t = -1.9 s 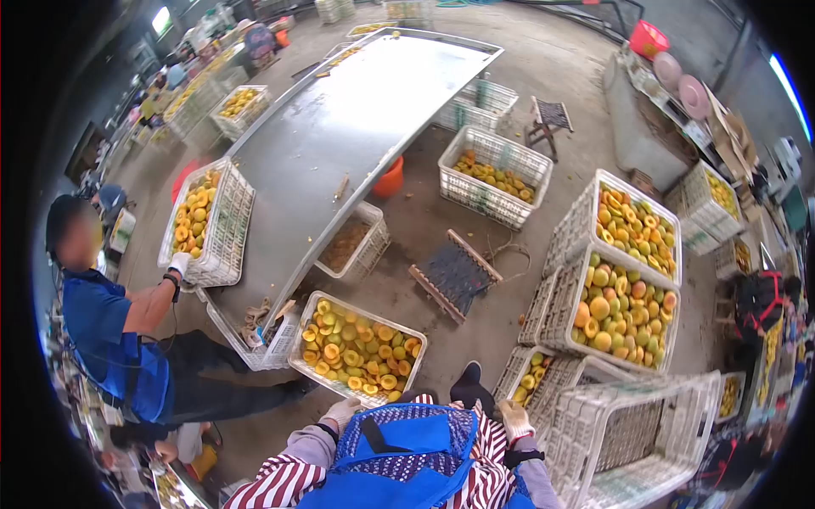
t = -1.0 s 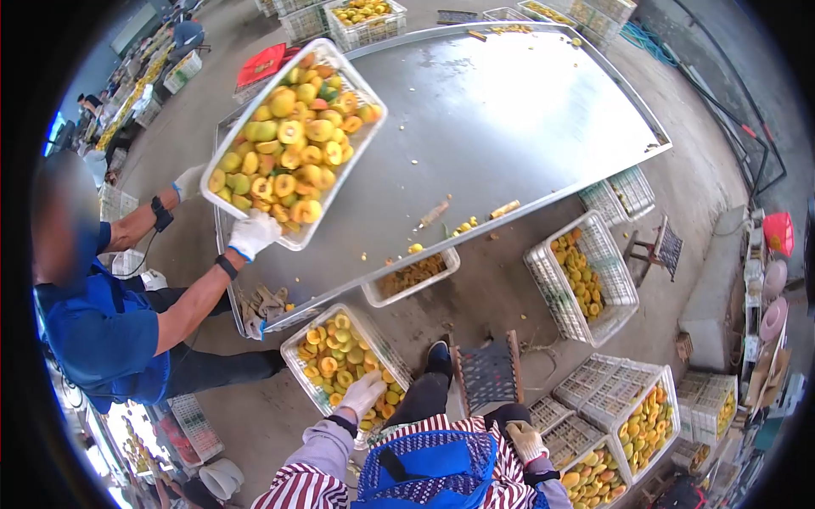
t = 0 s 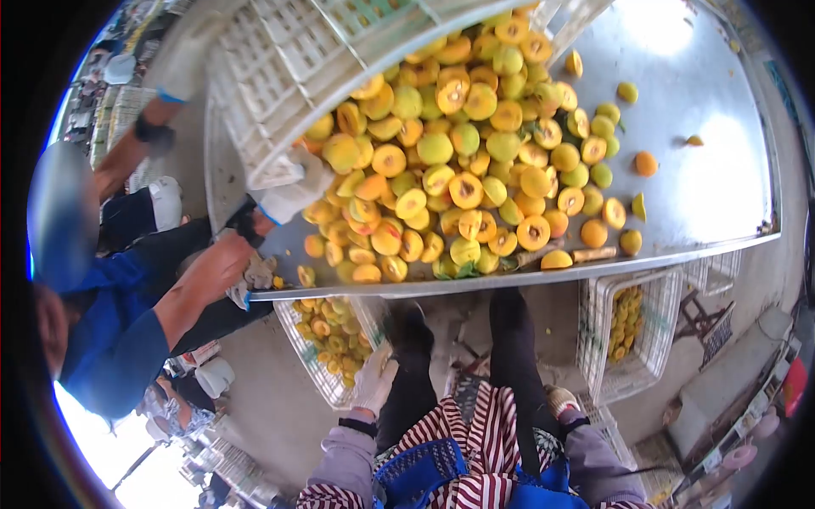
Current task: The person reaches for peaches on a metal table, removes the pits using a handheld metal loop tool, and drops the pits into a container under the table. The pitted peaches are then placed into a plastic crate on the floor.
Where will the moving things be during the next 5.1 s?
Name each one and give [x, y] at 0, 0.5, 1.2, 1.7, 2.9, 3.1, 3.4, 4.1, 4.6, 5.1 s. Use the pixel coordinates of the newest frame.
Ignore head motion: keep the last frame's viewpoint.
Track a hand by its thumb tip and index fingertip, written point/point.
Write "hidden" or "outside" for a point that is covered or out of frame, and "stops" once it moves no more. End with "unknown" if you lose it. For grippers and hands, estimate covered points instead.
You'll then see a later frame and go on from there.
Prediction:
white crate of peach pits: [427, 283] [427, 283] [427, 283] [427, 283] [427, 283] [427, 283] [427, 283] [423, 279] [445, 280] [440, 274]
left hand: [395, 363]/[387, 347] [410, 329]/[409, 316] [413, 314]/[407, 310] [412, 306]/[409, 298] [409, 373]/[407, 367] [408, 364]/[406, 355] [383, 344]/[378, 331] [449, 315]/[442, 300] [463, 326]/[461, 318] [338, 368]/[326, 360]
right hand: [544, 391]/[543, 391] [483, 380]/[483, 381] [489, 359]/[489, 361] [497, 331]/[498, 333] [518, 281]/[532, 270] [506, 280]/[525, 264] [503, 293]/[521, 267] [508, 291]/[516, 272] [509, 288]/[518, 266] [513, 283]/[522, 260]

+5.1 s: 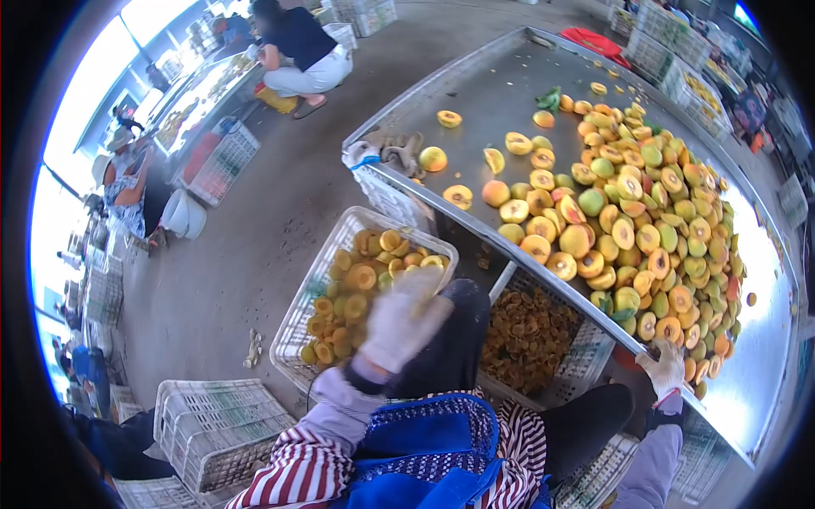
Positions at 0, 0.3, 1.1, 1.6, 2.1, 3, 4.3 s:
white crate of pitted peach halves: [360, 295] [365, 309] [371, 317] [374, 301] [363, 285] stops
left hand: [438, 301]/[439, 277] [305, 364]/[290, 368] [311, 379]/[312, 383] [307, 355]/[304, 359] [412, 268]/[402, 244] [428, 283]/[429, 280] [495, 290]/[503, 272]
right hand: [641, 360]/[657, 344] [644, 344]/[656, 326] [539, 275]/[546, 242] [537, 274]/[543, 246] [540, 274]/[543, 247] [531, 276]/[548, 253] [647, 342]/[650, 348]

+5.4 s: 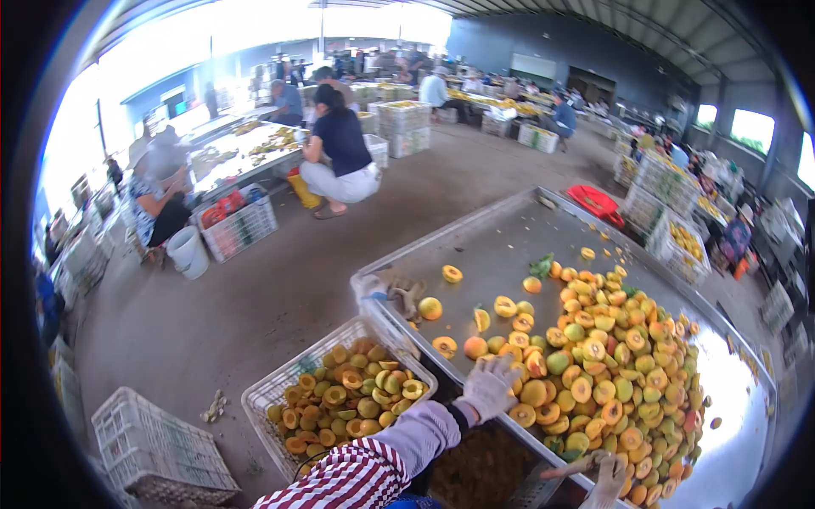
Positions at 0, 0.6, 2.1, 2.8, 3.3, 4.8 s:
metal loop pitting tool: [568, 468] [541, 486] [540, 474] [520, 485] [523, 495] outside
yellow peach half: hidden hidden [529, 436] [528, 468] [535, 481] hidden
left hand: [513, 392]/[518, 369] [505, 498]/[507, 489] [545, 431]/[548, 421] [535, 450]/[548, 446] [558, 457]/[555, 466] [561, 490]/[564, 480]
right hand: [612, 456]/[607, 453] [554, 466]/[559, 459] [525, 482]/[535, 476] [502, 492]/[517, 487] [508, 501]/[504, 508] outside

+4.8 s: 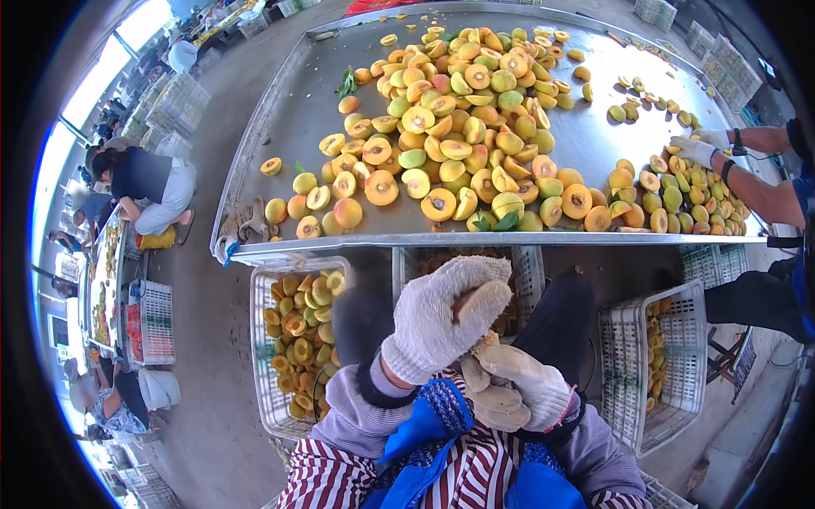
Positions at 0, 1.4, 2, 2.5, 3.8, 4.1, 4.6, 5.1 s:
metal loop pitting tool: [485, 341] [489, 317] [512, 321] [509, 305] [504, 290] [504, 303] [534, 296] [502, 317]
white crate of peach pits: [497, 282] [469, 295] [509, 281] stops
yellow-orange peach half: hidden hidden hidden hidden [486, 263] [498, 275] [497, 289] [483, 280]
left hand: [502, 290]/[498, 272] [491, 364]/[484, 358] [467, 293]/[474, 281] [469, 240]/[464, 225] [464, 226]/[490, 224] [474, 256]/[494, 238] [501, 283]/[490, 237] [466, 277]/[470, 245]
right hand: [488, 347]/[481, 382] [480, 331]/[484, 337] [502, 340]/[506, 331] [499, 332]/[509, 309] [487, 313]/[503, 301] [484, 323]/[504, 312] [514, 315]/[517, 313] [483, 341]/[500, 331]

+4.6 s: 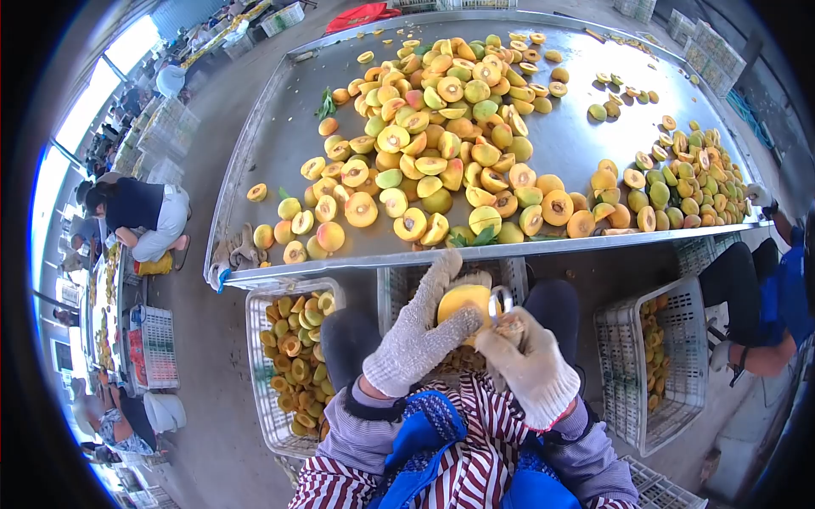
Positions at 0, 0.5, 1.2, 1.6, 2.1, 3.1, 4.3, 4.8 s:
metal loop pitting tool: [503, 314] [472, 337] [470, 344] [469, 343] [475, 344] [492, 351] [464, 352] [454, 349]
yellow-orange peach half: [463, 309] [449, 302] [461, 315] [452, 323] [479, 314] [500, 325] [479, 334] [470, 330]
left hand: [464, 305]/[457, 258] [428, 301]/[437, 268] [442, 314]/[451, 274] [418, 309]/[446, 269] [460, 301]/[474, 278] [496, 306]/[500, 296] [458, 308]/[491, 298] [439, 299]/[476, 296]
right hand: [482, 335]/[487, 332] [453, 361]/[472, 350] [443, 369]/[449, 366] [445, 367]/[454, 356] [448, 358]/[451, 373] [487, 364]/[485, 397] [474, 366]/[472, 398] [463, 359]/[462, 389]

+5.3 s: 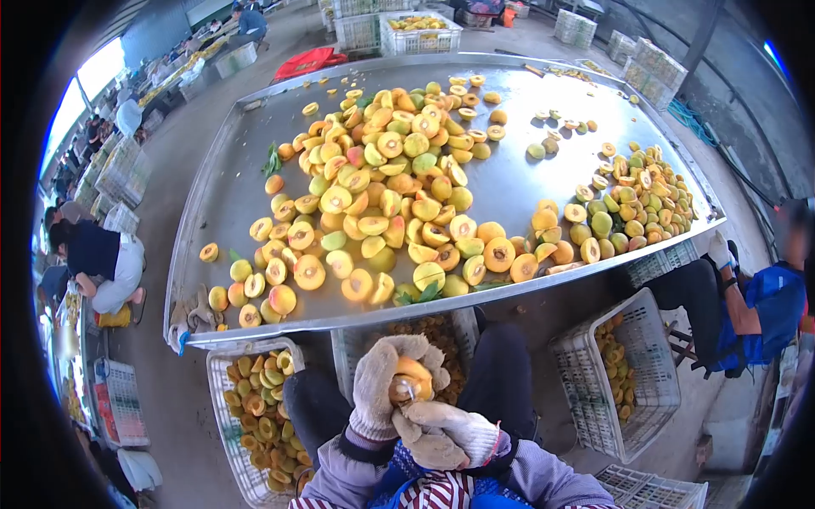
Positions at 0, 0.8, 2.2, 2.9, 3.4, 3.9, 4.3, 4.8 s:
metal loop pitting tool: [406, 398] [396, 367] [395, 384] [410, 394] [421, 413] [411, 402] [424, 372] [407, 375]
yellow peach half with dark pit: [358, 285] [358, 285] [368, 369] [404, 374] [425, 395] [411, 374] hidden hidden
left hand: [381, 348]/[418, 345] [337, 309]/[338, 288] [330, 358]/[362, 331] [395, 363]/[399, 340] [407, 391]/[427, 364] [380, 341]/[425, 337] [267, 354]/[249, 338] [268, 283]/[299, 279]
right hand: [414, 406]/[415, 435] [395, 388]/[402, 400] [383, 411]/[400, 394] [397, 413]/[395, 415] [431, 425]/[427, 449] [431, 415]/[424, 442] [415, 387]/[423, 395] [399, 393]/[416, 388]

